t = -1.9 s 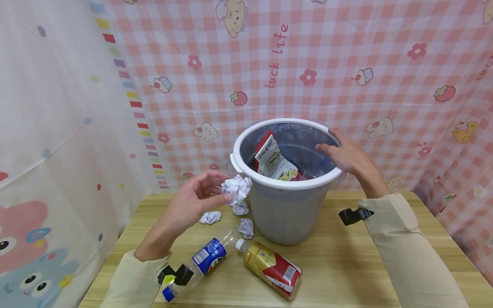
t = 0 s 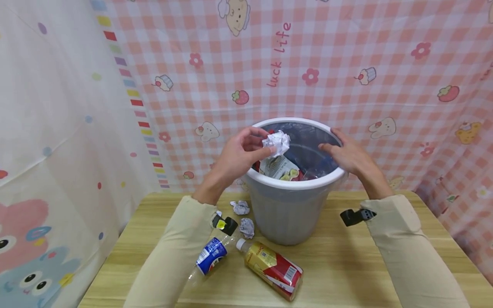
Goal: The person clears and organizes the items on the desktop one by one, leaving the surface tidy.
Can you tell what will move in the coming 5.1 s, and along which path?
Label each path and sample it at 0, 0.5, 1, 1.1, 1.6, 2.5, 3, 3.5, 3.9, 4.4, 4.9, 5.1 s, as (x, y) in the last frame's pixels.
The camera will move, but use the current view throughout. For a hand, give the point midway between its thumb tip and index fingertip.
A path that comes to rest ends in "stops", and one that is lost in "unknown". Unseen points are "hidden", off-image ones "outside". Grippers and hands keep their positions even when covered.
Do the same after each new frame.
crumpled white paper ball: (277, 144) (279, 146) (279, 146) (279, 146) (280, 161) hidden hidden hidden hidden hidden hidden hidden
left hand: (269, 144) (271, 146) (271, 146) (271, 146) (271, 144) (268, 142) (261, 142) (242, 144) (228, 159) (215, 188) (215, 206) (215, 214)

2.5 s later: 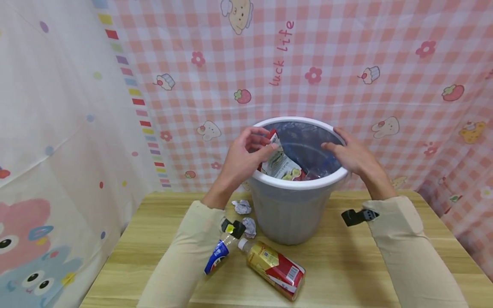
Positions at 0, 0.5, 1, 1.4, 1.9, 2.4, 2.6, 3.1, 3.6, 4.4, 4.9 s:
left hand: (271, 141) (264, 142) (245, 144) (231, 159) (217, 188) (217, 206) (217, 214) (213, 231) (212, 241) stops

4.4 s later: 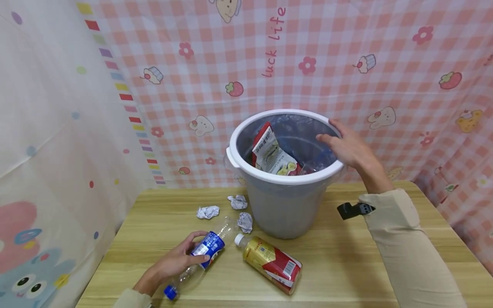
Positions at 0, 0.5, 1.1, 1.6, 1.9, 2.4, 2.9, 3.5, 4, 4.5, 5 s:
clear Pepsi bottle with blue label: (203, 255) (203, 255) (203, 255) (202, 254) (200, 251) (196, 241) (193, 230) (187, 211) (188, 193) (192, 173) (207, 149)
left hand: (209, 239) (210, 239) (211, 240) (210, 238) (208, 235) (204, 225) (198, 211) (187, 188) (184, 169) (185, 150) (197, 127)

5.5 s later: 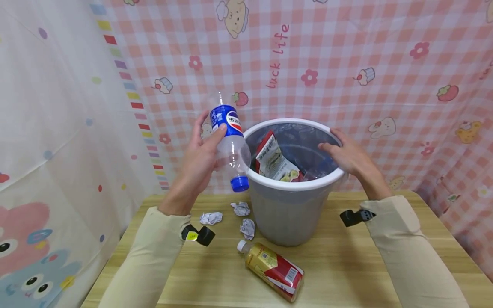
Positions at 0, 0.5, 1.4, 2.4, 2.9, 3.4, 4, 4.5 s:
clear Pepsi bottle with blue label: (230, 137) (246, 127) (260, 132) (285, 167) stops
left hand: (217, 118) (230, 110) (250, 118) (255, 122) (257, 123) (257, 124) (256, 126) (253, 132)

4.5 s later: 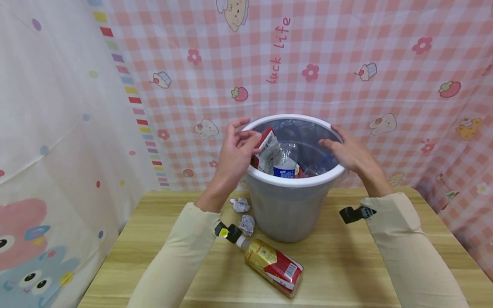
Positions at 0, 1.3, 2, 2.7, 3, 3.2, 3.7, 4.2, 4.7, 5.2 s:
left hand: (254, 128) (226, 166) (233, 200) (240, 228) (243, 232) (244, 232) (246, 233) stops

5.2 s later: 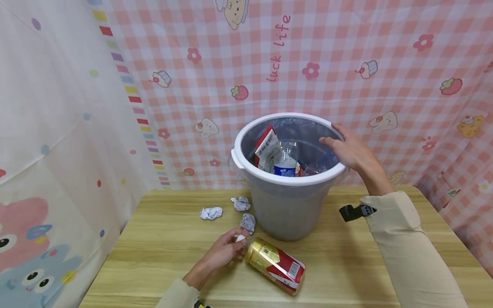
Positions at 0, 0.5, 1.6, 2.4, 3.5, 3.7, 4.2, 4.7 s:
gold and red drink bottle: (273, 263) (272, 260) (271, 245) (268, 222) (268, 172) (265, 158) (267, 148) (274, 146)
left hand: (247, 235) (245, 231) (240, 214) (231, 190) (224, 151) (220, 143) (224, 134) (234, 133)

